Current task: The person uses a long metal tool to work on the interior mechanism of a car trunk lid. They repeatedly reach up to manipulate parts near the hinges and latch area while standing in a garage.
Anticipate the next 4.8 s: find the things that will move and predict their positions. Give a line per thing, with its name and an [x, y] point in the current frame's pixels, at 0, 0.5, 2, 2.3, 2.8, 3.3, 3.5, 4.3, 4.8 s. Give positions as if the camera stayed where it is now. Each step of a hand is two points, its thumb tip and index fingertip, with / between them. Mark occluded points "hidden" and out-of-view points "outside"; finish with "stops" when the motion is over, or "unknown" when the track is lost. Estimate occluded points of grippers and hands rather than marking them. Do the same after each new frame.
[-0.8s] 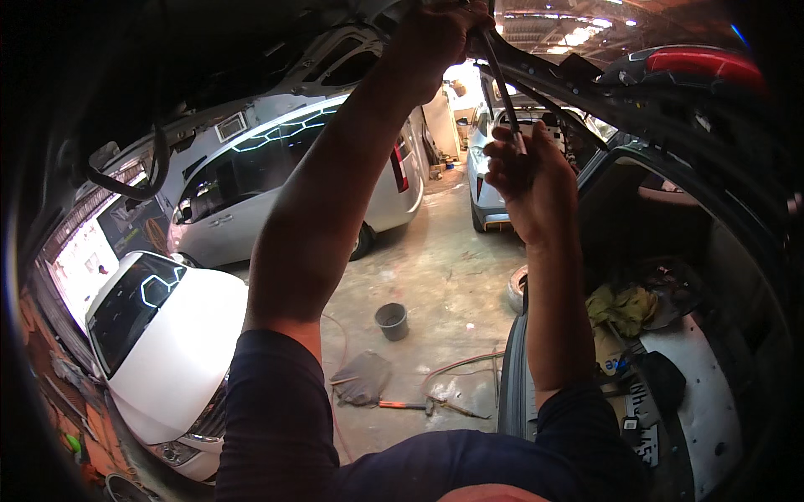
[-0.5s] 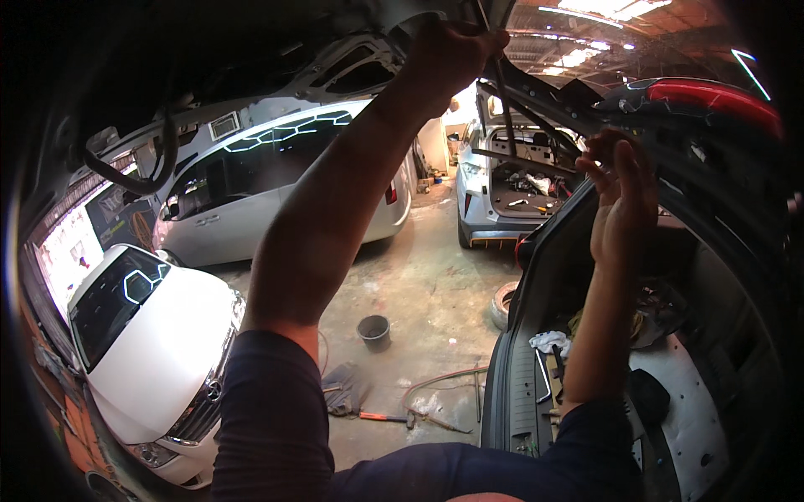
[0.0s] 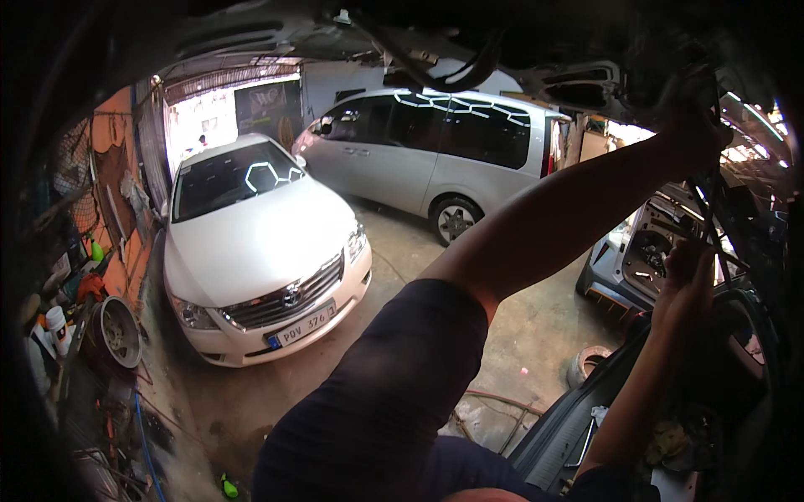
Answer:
long metal T-handle socket wrench: [707, 216] [700, 200] hidden [497, 456] [486, 425] [469, 407] [468, 404] [477, 429] [453, 435]
left hand: [721, 148]/[717, 144] [737, 150]/[732, 140] [417, 435]/[441, 435] [345, 449]/[338, 451] outside outside outside [335, 496]/[332, 499] [332, 413]/[339, 409]
right hand: [707, 256]/[696, 243] [702, 258]/[713, 227] [541, 461]/[544, 446] [511, 481]/[510, 468] [499, 442]/[498, 432] [484, 415]/[483, 408] [483, 414]/[483, 406] [489, 441]/[490, 435] [470, 447]/[468, 443]

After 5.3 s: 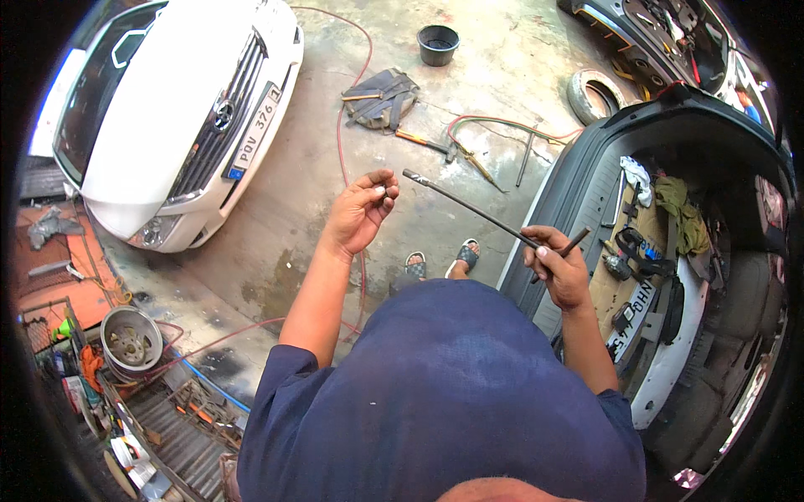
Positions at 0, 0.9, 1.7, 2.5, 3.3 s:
long metal T-handle socket wrench: [477, 212] [525, 191] hidden hidden hidden
left hand: [380, 190]/[389, 175] [436, 97]/[458, 96] unknown
right hand: [542, 252]/[526, 232] [571, 257]/[563, 228] [698, 339]/[734, 337] unknown

